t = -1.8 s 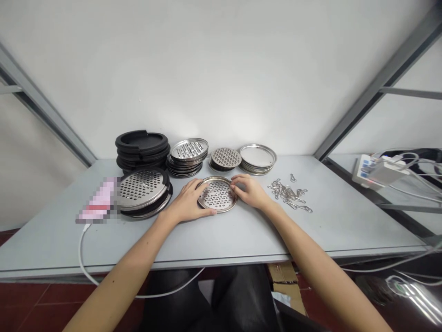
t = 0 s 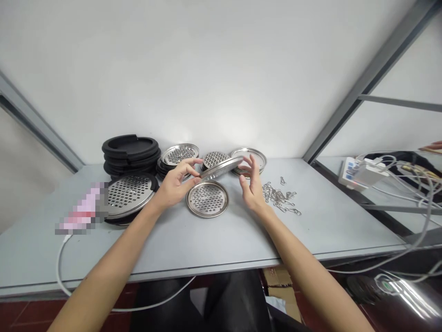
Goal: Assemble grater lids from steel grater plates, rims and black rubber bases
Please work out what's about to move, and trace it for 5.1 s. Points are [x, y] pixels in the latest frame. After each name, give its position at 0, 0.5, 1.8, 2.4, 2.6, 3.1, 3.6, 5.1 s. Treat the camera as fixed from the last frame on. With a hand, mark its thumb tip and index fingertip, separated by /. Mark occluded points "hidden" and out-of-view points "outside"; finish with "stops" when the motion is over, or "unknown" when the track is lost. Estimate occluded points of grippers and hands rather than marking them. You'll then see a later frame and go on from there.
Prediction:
round steel grater plate: [222, 168] [212, 182] [207, 195] [207, 196] [207, 197] [207, 197] [208, 196] [209, 188]
left hand: [201, 179]/[197, 180] [191, 178]/[191, 173] [202, 219]/[198, 184] [201, 220]/[198, 184] [201, 220]/[197, 187] [201, 220]/[197, 190] [202, 221]/[201, 189] [199, 203]/[204, 186]
right hand: [239, 177]/[248, 155] [232, 176]/[227, 174] [219, 192]/[218, 190] [219, 195]/[216, 187] [218, 196]/[215, 187] [217, 196]/[216, 187] [217, 197]/[216, 186] [220, 194]/[219, 179]

